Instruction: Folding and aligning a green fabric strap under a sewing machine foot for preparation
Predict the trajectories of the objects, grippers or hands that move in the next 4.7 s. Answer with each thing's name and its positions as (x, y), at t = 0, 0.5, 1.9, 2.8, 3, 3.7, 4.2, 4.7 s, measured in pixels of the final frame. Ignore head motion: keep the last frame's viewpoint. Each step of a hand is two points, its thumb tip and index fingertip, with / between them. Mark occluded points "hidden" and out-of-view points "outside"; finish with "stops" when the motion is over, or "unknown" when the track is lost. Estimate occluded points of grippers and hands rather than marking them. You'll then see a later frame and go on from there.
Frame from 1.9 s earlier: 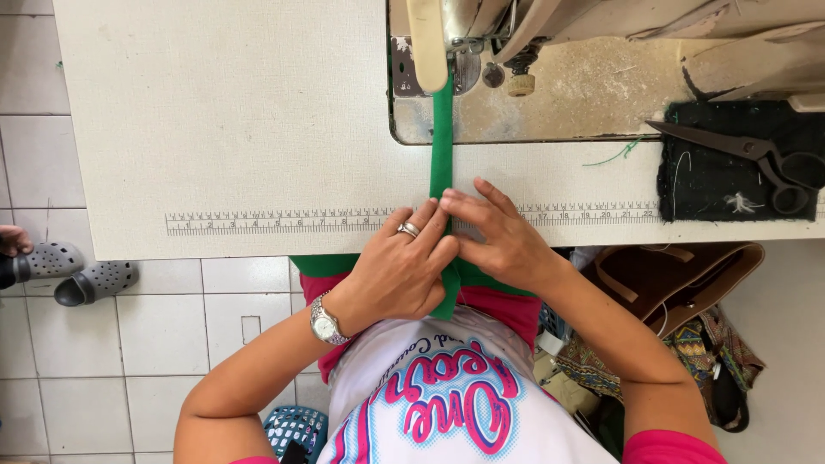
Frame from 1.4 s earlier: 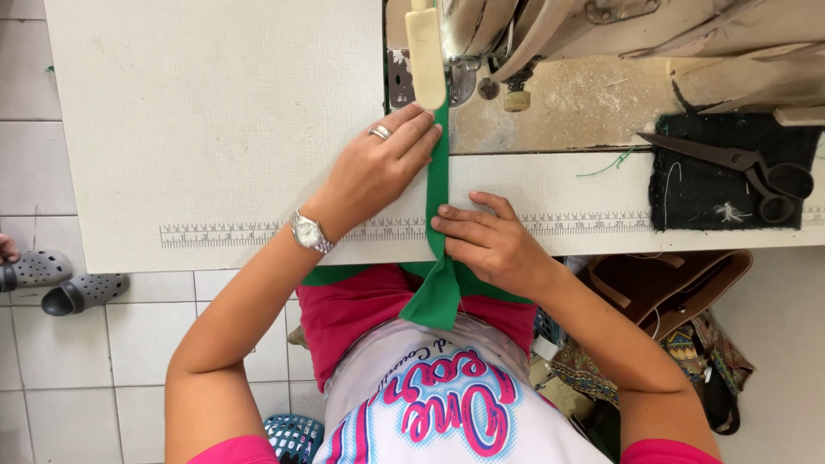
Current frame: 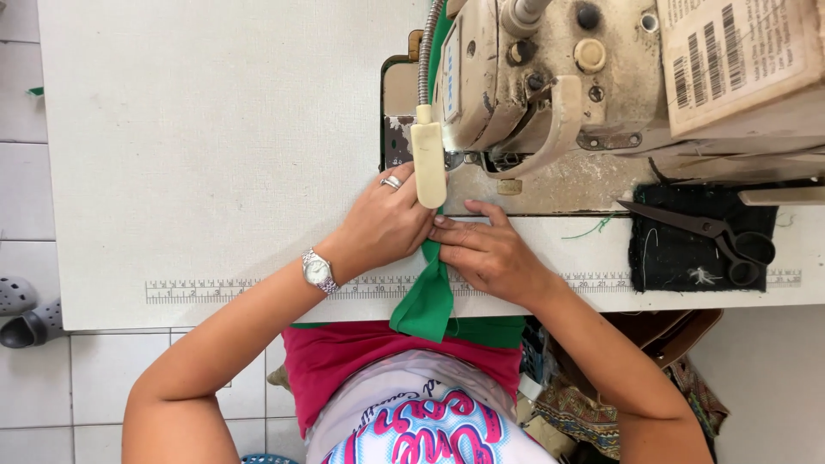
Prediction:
green fabric strap: (432, 251) (433, 244) (415, 278) (434, 290) (434, 289) (423, 295) (434, 274) (433, 260)
left hand: (440, 206)/(437, 191) (439, 206)/(437, 178) (418, 341)/(411, 309) (427, 327)/(420, 297) (426, 319)/(408, 282) (421, 342)/(414, 329) (437, 346)/(429, 342) (426, 340)/(445, 317)
right hand: (443, 255)/(438, 259) (442, 234)/(433, 236) (445, 282)/(444, 269) (433, 377)/(441, 373) (509, 419)/(510, 424) (434, 309)/(428, 309) (440, 332)/(432, 305) (435, 315)/(436, 308)

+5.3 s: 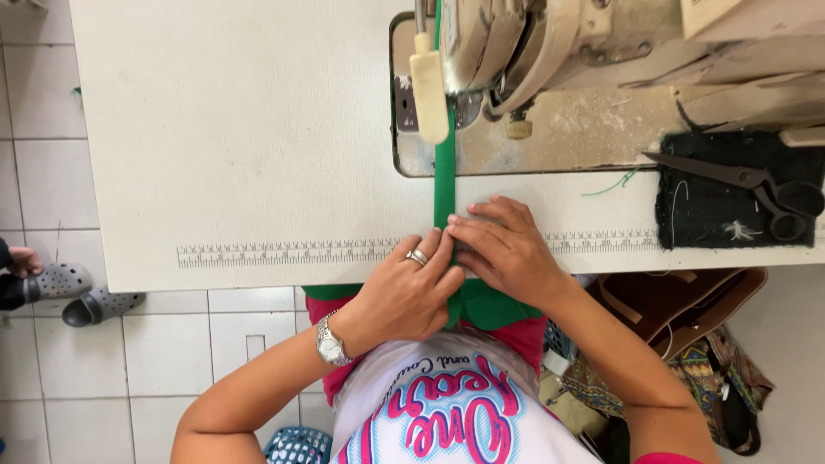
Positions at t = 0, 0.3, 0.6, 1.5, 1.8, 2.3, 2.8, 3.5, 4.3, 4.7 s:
green fabric strap: (443, 200) (443, 199) (443, 205) (458, 204) (458, 209) (434, 245) (432, 257) (442, 223) (447, 216) (448, 215)
left hand: (446, 297)/(455, 269) (438, 176)/(453, 155) (446, 179)/(460, 158) (446, 146)/(458, 127) (445, 163)/(419, 153) (443, 303)/(434, 275) (440, 312)/(429, 282) (441, 307)/(449, 285) (438, 272)/(437, 266) (437, 190)/(448, 180)
right hand: (451, 250)/(447, 226) (451, 245)/(445, 234) (455, 232)/(446, 224) (463, 152)/(453, 155) (460, 142)/(442, 140) (468, 224)/(464, 206) (442, 286)/(437, 284) (447, 284)/(449, 280) (451, 273)/(453, 277) (453, 271)/(449, 272)

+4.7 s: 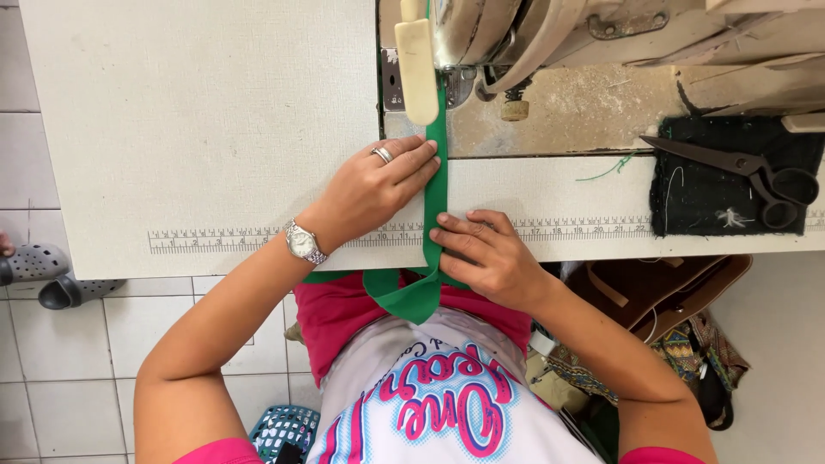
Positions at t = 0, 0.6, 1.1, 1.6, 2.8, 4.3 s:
left hand: (424, 173)/(436, 163) (439, 150)/(442, 160) (429, 136)/(434, 152) (440, 150)/(456, 151) (440, 127)/(435, 113) (426, 218)/(414, 199)
right hand: (441, 259)/(436, 260) (438, 255)/(440, 258) (438, 257)/(442, 258) (434, 258)/(441, 258) (426, 201)/(428, 201) (442, 130)/(433, 123)

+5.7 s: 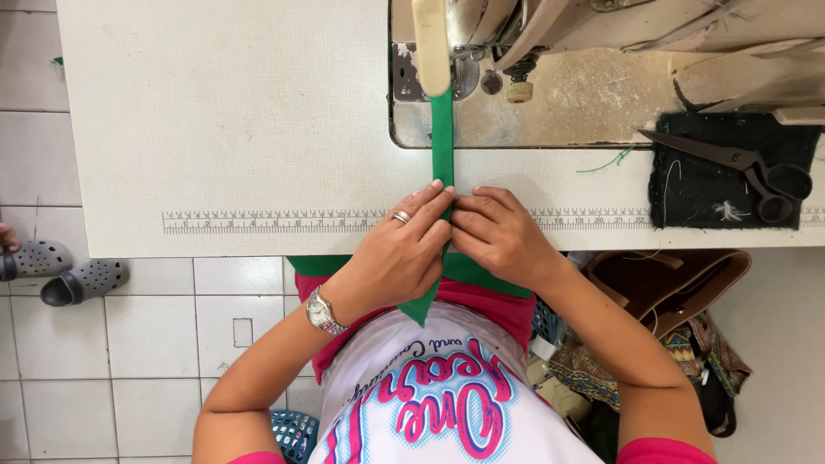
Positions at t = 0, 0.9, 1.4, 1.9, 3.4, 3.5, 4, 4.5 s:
green fabric strap: (442, 174) (447, 171) (445, 176) (441, 185) (443, 152) (445, 154) (430, 181) (437, 184)
left hand: (444, 245)/(446, 233) (451, 254)/(455, 235) (437, 142)/(448, 126) (453, 144)/(457, 117) (461, 201)/(426, 188) (450, 198)/(434, 193) (435, 222)/(418, 202) (439, 249)/(429, 225)
right hand: (445, 232)/(443, 227) (486, 214)/(457, 202) (482, 209)/(450, 200) (477, 198)/(443, 186) (481, 130)/(442, 103) (476, 134)/(450, 112) (438, 221)/(437, 209) (444, 246)/(435, 241)

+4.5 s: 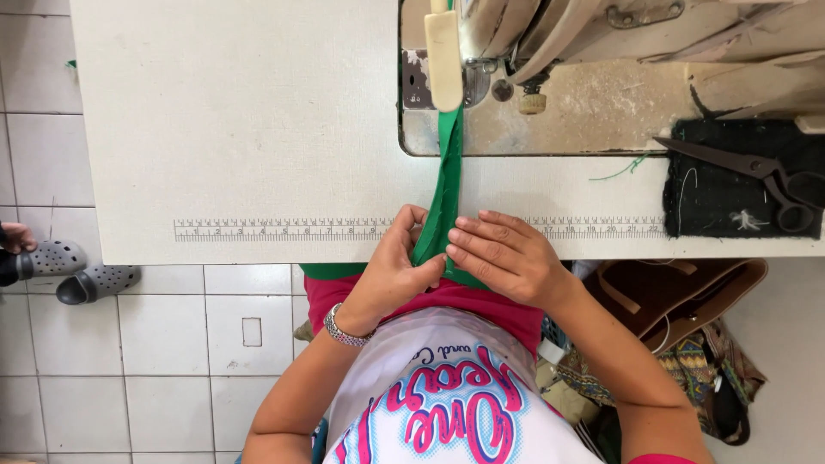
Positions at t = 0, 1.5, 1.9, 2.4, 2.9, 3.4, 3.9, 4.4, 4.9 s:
green fabric strap: (446, 193) (446, 181) (448, 180) (444, 192) (442, 196) (440, 174) (445, 162) (448, 1) outside
left hand: (447, 258)/(438, 233) (439, 264)/(452, 245) (441, 205)/(449, 196) (457, 165)/(460, 147) (456, 153)/(463, 133) (462, 121)/(466, 105) (450, 134)/(453, 127) (449, 112)/(450, 111) (454, 121)/(448, 119)
right hand: (453, 257)/(444, 252) (453, 267)/(447, 264) (455, 266)/(450, 266) (453, 265)/(450, 263) (452, 244)/(446, 240) (459, 201)/(448, 193) (468, 181)/(456, 170) (475, 147)/(463, 142) (472, 152)/(463, 139)

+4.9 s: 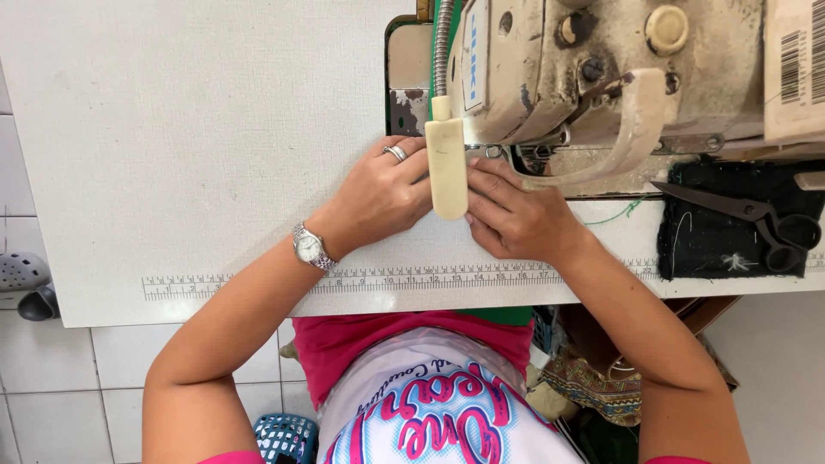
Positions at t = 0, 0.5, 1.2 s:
green fabric strap: (445, 52) (449, 43) (433, 31)
left hand: (450, 182)/(443, 176) (454, 195)/(446, 185) (421, 154)/(446, 109)
right hand: (470, 216)/(459, 199) (467, 212)/(462, 202) (465, 203)/(472, 172)

